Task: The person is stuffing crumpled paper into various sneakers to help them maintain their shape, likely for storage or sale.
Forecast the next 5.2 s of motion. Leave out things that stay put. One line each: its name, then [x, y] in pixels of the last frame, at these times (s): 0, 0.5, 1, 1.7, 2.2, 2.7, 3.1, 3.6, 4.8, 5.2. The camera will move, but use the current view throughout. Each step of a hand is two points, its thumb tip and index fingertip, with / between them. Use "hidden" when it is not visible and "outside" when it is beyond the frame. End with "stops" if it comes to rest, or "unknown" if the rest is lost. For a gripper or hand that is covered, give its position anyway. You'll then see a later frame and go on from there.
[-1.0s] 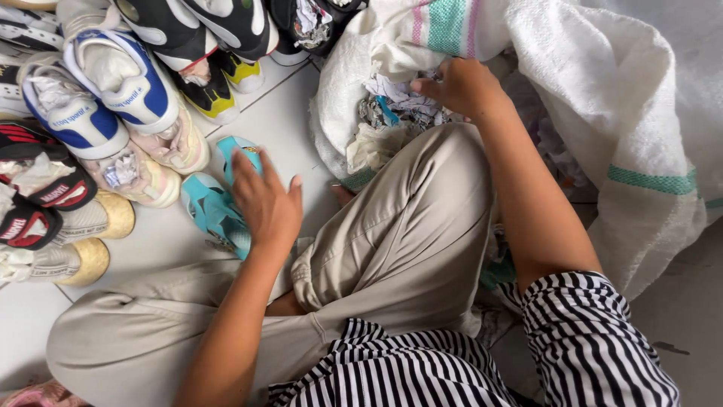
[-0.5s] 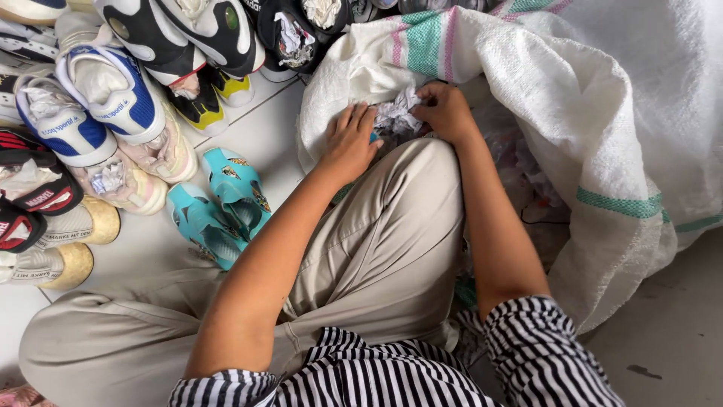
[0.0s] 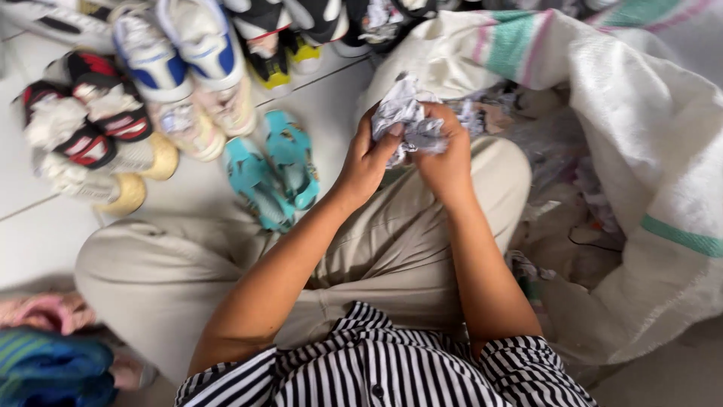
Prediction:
crumpled white-lilac paper wad: [404, 119] [272, 174] [317, 154] [298, 170] [293, 181] [286, 177] [278, 179] [286, 171] [278, 165] [281, 171]
crumpled cream paper: [407, 148] [407, 148] [407, 148] [407, 148] [407, 148] [407, 148] [407, 148] [407, 148] [407, 148] [407, 123]
turquoise child's shoe: [291, 158] [291, 158] [291, 158] [284, 154] [285, 154] [276, 155] [268, 152] [273, 147] [272, 144] [278, 151]
left hand: [396, 128]/[388, 98] [266, 180]/[262, 163] [273, 180]/[273, 161] [302, 216]/[298, 205] [301, 223]/[296, 203] [300, 224]/[293, 205] [299, 226]/[291, 207] [293, 200]/[287, 186] [280, 182]/[283, 170] [313, 200]/[315, 195]
right hand: [396, 133]/[407, 117] [275, 196]/[281, 152] [323, 153]/[320, 135] [311, 177]/[299, 162] [299, 214]/[296, 179] [304, 177]/[301, 178] [293, 159]/[282, 149] [292, 175]/[284, 162] [386, 166]/[407, 145] [404, 132]/[411, 119]

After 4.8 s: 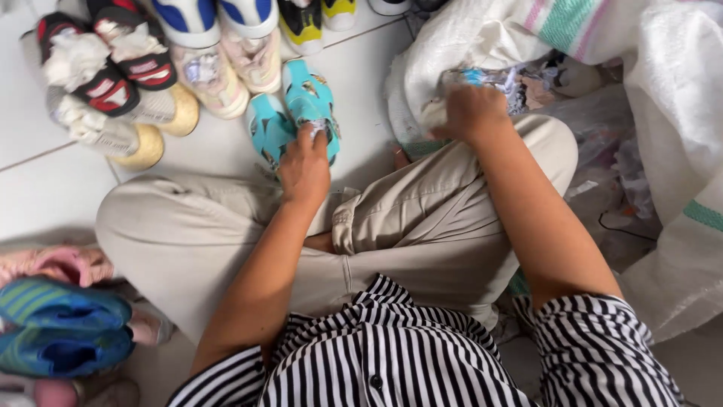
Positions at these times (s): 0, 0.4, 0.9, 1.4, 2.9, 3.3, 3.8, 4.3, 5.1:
crumpled cream paper: [436, 113] [460, 93] [338, 145] [319, 145] [324, 174] [345, 134] [316, 154] hidden hidden
crumpled printed paper with blue scrap: [465, 78] [465, 78] [465, 78] [440, 106] [335, 181] [363, 114] [325, 144] [326, 143] [331, 152]
turquoise child's shoe: [310, 106] [316, 114] [307, 120] [307, 120] [307, 120] [307, 120] [314, 120] [320, 124] [321, 135]
left hand: [316, 147]/[320, 135] [348, 169]/[350, 164] [340, 149]/[341, 133] [313, 148]/[319, 139] [314, 149]/[322, 145] [323, 159]/[317, 149] [329, 172]/[329, 177] [327, 171]/[325, 170] [335, 186]/[338, 173]
right hand: [428, 137]/[452, 116] [453, 102]/[460, 89] [354, 155]/[351, 133] [431, 121]/[450, 85] [325, 188]/[334, 172] [357, 118]/[375, 103] [331, 153]/[330, 145] [348, 183]/[336, 161] [366, 125]/[348, 103]

